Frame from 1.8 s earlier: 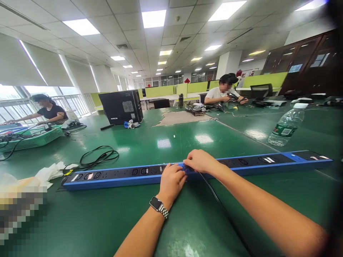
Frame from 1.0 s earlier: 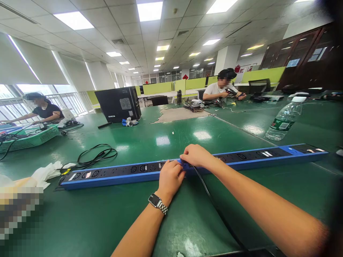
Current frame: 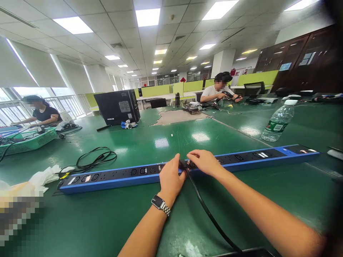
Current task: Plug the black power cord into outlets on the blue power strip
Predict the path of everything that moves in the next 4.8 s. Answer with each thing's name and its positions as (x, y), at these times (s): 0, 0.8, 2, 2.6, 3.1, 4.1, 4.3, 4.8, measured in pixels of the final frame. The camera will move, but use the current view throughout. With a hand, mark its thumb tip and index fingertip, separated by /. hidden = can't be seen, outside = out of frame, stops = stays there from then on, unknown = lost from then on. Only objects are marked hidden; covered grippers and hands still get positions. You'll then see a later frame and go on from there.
black power cord: (202, 201) (173, 210) (157, 217) (180, 212) (192, 210) (190, 208) (186, 210) (185, 211)
left hand: (184, 170)/(180, 155) (160, 166)/(160, 159) (155, 170)/(155, 163) (178, 168)/(178, 161) (189, 167)/(188, 159) (189, 165)/(189, 159) (187, 166)/(188, 160) (189, 167)/(189, 162)
right hand: (188, 155)/(187, 159) (187, 164)/(201, 157) (187, 164)/(200, 157) (189, 163)/(200, 157) (193, 163)/(199, 157) stops

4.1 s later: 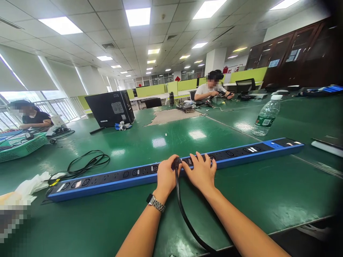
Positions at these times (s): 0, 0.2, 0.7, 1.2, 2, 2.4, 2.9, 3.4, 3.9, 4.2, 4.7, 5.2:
black power cord: (181, 207) (177, 210) (176, 211) (174, 212) (189, 209) (185, 208) (190, 207) (186, 206) (189, 205) (189, 205) (209, 200) (217, 199)
left hand: (179, 164)/(179, 158) (178, 165)/(179, 159) (179, 166)/(179, 161) (182, 166)/(182, 160) (181, 165)/(179, 159) (183, 162)/(181, 155) (181, 164)/(180, 158) (176, 164)/(176, 158) (175, 166)/(173, 157) (171, 169)/(168, 153) (180, 170)/(179, 164) (180, 169)/(181, 162)
right hand: (185, 161)/(191, 155) (184, 162)/(191, 155) (184, 161)/(191, 155) (185, 161)/(191, 155) (185, 162)/(191, 155) (188, 162)/(191, 155) (187, 162)/(191, 155) (187, 162)/(191, 155) (186, 159)/(191, 154) (169, 160)/(173, 162) (188, 156)/(189, 159) (197, 154)/(196, 157)

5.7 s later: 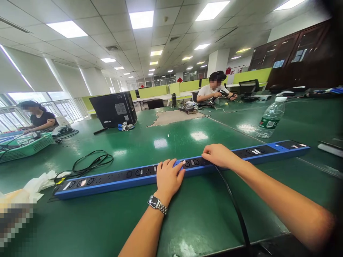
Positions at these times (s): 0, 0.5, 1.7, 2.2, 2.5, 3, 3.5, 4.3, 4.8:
black power cord: (234, 199) (238, 200) (201, 198) (195, 206) (193, 202) (171, 208) (159, 213) (160, 217) (160, 217)
left hand: (184, 169)/(184, 163) (184, 170)/(185, 163) (176, 175)/(178, 174) (175, 175)/(172, 158) (176, 168)/(179, 160) (162, 159)/(161, 153) (148, 167)/(148, 163) (155, 169)/(154, 163) (154, 169)/(153, 164)
right hand: (205, 154)/(204, 157) (204, 155)/(205, 158) (174, 158)/(177, 163) (172, 163)/(175, 163) (185, 159)/(192, 151) (178, 160)/(185, 155) (177, 163)/(184, 157) unknown

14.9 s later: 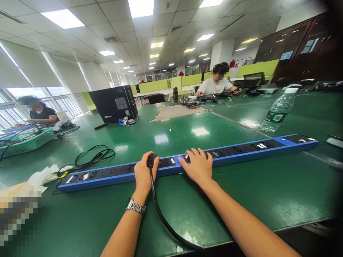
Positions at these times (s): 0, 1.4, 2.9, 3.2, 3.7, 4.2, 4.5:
black power cord: (159, 209) (167, 206) (164, 208) stops
left hand: (157, 158)/(154, 154) (163, 160)/(160, 154) stops

